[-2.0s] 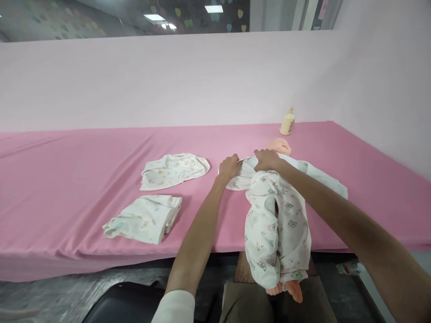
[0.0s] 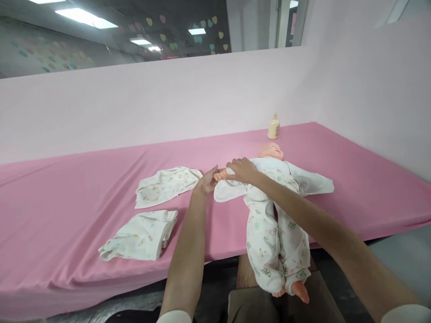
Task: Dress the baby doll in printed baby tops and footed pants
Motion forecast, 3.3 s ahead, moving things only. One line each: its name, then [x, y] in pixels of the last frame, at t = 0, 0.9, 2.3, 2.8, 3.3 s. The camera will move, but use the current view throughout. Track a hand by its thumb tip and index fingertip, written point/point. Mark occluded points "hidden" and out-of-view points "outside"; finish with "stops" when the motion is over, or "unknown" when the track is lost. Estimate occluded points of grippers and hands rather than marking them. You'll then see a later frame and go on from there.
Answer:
green-printed baby top: [304, 181] [305, 182] [319, 182] stops
left hand: [219, 166]/[229, 172] [292, 168]/[291, 171] [309, 178]/[310, 175] [311, 173]/[311, 168] [309, 165]/[306, 161]
right hand: [226, 174]/[229, 167] [322, 173]/[324, 181] [323, 172]/[322, 175] [337, 171]/[335, 172] [334, 173]/[332, 175]

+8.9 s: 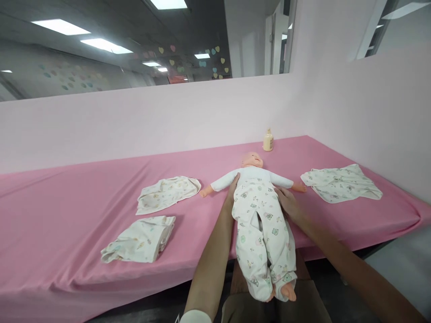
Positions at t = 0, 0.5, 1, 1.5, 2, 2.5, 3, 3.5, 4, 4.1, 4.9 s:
green-printed baby pants: [264, 233] [264, 233] [263, 235] [266, 240] [268, 246] [270, 251] [273, 254] [273, 251] [273, 253] [273, 256] [269, 259]
right hand: [275, 188]/[270, 192] [282, 202]/[276, 202] [281, 205]/[272, 193] [279, 205]/[272, 194] [280, 227]/[273, 202] [280, 225]/[284, 222] [282, 223]/[285, 226] [280, 214]/[288, 222] [286, 235]/[283, 220] [294, 263]/[289, 222] [288, 307]/[294, 237]

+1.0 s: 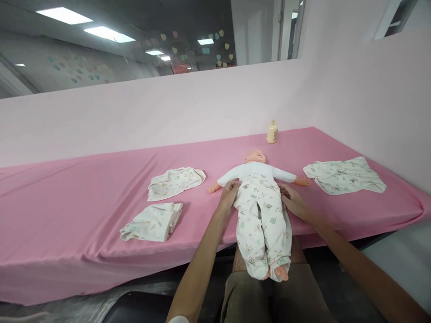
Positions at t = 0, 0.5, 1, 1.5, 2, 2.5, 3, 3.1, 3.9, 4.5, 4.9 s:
green-printed baby pants: [263, 223] [265, 227] [266, 232] [269, 237] [271, 239] [271, 237] [271, 239] [271, 242] [268, 244] [268, 243] [268, 247]
right hand: [280, 196]/[273, 184] [279, 195]/[272, 185] [278, 216]/[273, 193] [279, 214]/[283, 212] [280, 213]/[284, 216] [279, 204]/[286, 211] [283, 223]/[282, 210] [289, 248]/[288, 212] [281, 284]/[292, 225] [284, 265]/[287, 233] [284, 258]/[285, 248]

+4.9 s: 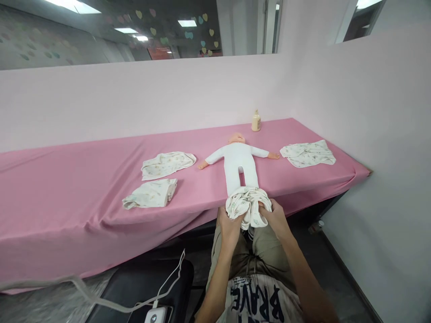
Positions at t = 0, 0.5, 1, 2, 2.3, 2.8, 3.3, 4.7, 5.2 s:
green-printed baby pants: [248, 205] [251, 215] [271, 261] [260, 172] [266, 163] [267, 169] [258, 180] [318, 165] [319, 166]
left hand: [245, 210]/[232, 202] [244, 219]/[235, 203] [196, 268]/[218, 232] [263, 114]/[269, 110] [262, 132]/[249, 106] [258, 167]/[257, 163] [255, 168]/[253, 163] [229, 176]/[226, 172] [227, 180]/[226, 177]
right hand: [257, 206]/[260, 203] [262, 216]/[263, 212] [332, 267]/[296, 226] [253, 137]/[263, 108] [274, 102]/[278, 91] [288, 133]/[289, 131] [259, 180]/[258, 175] [324, 153]/[330, 152] unknown

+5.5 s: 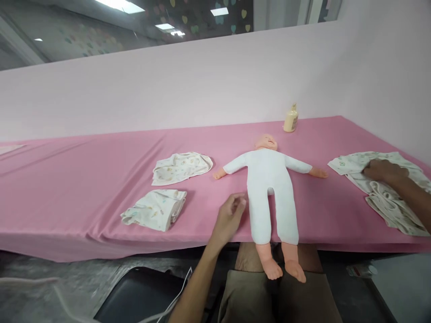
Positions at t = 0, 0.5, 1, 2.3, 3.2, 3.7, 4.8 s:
white baby top with yellow print: [181, 167] [175, 168] [195, 156] [280, 178] [269, 206] [242, 188] [226, 206]
left hand: [244, 200]/[245, 196] [214, 152]/[209, 150] [197, 133]/[196, 138] [202, 110]/[199, 119] [244, 187]/[240, 191] [195, 162]/[196, 160] [170, 199]/[162, 199]

